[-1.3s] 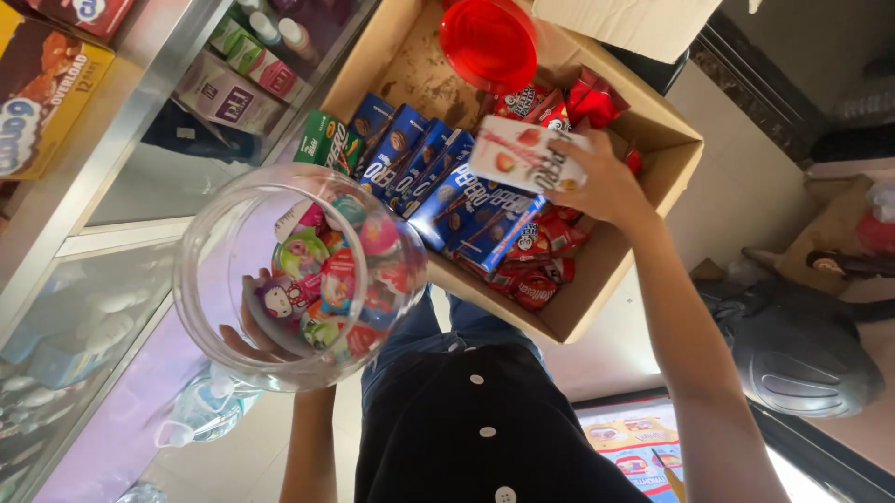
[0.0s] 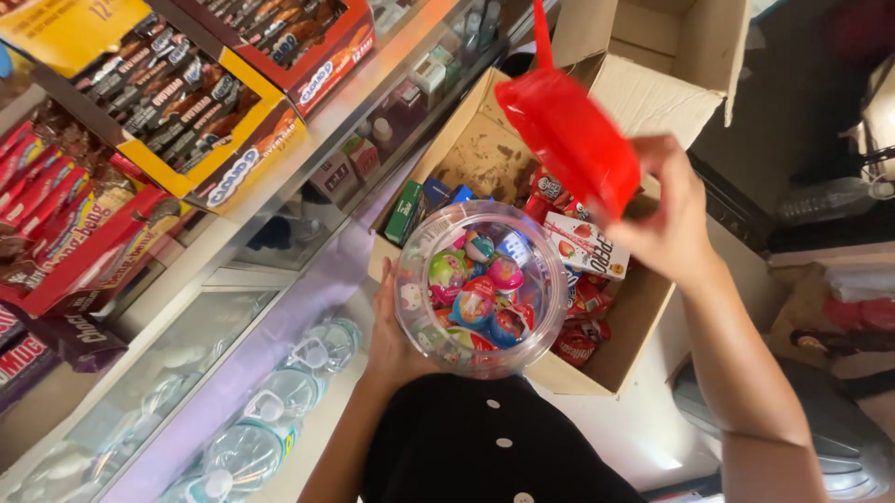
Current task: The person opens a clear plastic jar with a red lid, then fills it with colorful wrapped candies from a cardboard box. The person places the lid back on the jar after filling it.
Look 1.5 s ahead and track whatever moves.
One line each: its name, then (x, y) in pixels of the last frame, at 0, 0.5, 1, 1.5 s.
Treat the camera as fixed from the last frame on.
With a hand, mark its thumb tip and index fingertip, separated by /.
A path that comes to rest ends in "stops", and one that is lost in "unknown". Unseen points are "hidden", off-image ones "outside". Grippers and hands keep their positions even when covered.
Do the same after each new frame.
clear plastic candy jar: (480, 289) (469, 300) (464, 305) (466, 314)
red lid with loop handle: (569, 140) (499, 289) (492, 302) (492, 310)
left hand: (465, 354)/(386, 278) (463, 366)/(395, 263) (464, 373)/(398, 267) (469, 374)/(400, 272)
right hand: (588, 201)/(622, 168) (510, 391)/(539, 349) (489, 401)/(473, 345) (475, 399)/(469, 349)

